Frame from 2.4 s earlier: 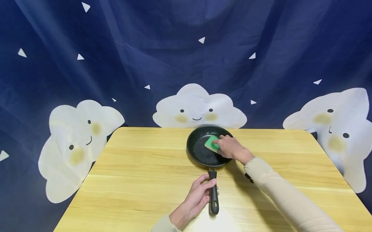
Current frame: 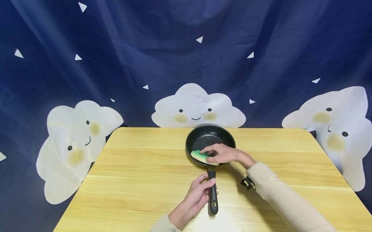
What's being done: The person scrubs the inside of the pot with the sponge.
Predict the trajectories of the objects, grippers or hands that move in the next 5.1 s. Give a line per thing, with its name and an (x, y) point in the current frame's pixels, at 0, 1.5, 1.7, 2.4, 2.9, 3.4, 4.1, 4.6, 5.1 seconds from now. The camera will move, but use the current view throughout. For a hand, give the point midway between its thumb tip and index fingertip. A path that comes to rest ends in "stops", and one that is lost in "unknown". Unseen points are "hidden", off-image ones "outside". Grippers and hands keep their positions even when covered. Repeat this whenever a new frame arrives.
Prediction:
green and yellow sponge: (203, 157) (195, 149) (195, 148) (195, 144) (197, 142) (198, 141) (202, 137) (207, 136) (212, 137)
right hand: (202, 158) (191, 147) (191, 146) (192, 141) (194, 139) (195, 139) (201, 140) (206, 140) (211, 140)

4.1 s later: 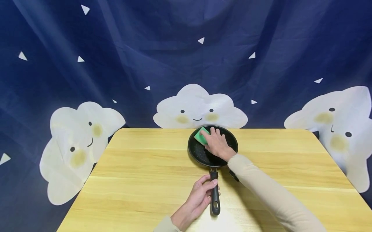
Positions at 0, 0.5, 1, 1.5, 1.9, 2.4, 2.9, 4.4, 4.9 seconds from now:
green and yellow sponge: (203, 137) (208, 137) (214, 137) (218, 139) (219, 140) (221, 143) (220, 149) (215, 156) (211, 157)
right hand: (202, 140) (208, 140) (213, 141) (217, 143) (219, 145) (220, 147) (221, 153) (214, 158) (210, 160)

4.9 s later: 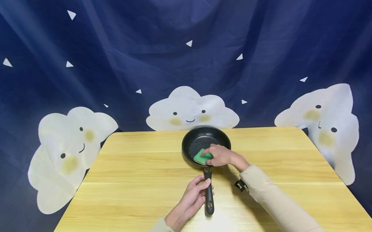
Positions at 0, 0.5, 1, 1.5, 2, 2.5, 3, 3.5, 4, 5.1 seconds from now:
green and yellow sponge: (204, 157) (199, 157) (195, 156) (192, 154) (191, 150) (192, 147) (193, 142) (195, 140) (198, 140) (204, 146)
right hand: (203, 160) (197, 159) (193, 157) (189, 154) (187, 149) (189, 145) (191, 143) (194, 143) (198, 143) (204, 148)

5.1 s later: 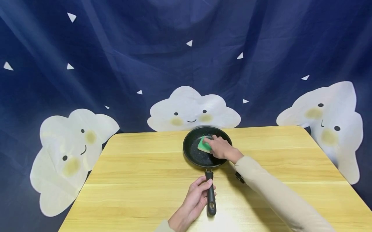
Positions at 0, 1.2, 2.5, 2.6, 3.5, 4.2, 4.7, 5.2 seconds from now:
green and yellow sponge: (206, 146) (206, 152) (201, 159) (201, 159) (202, 159) (208, 160) (215, 162) (226, 166)
right hand: (206, 148) (206, 154) (202, 159) (201, 159) (202, 160) (208, 163) (214, 166) (226, 170)

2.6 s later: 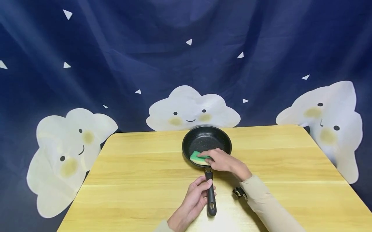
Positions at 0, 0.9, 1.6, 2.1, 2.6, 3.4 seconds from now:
green and yellow sponge: (201, 159) (201, 159) (208, 160) (214, 163) (226, 166) (243, 161)
right hand: (200, 159) (201, 160) (208, 164) (214, 166) (225, 170) (243, 163)

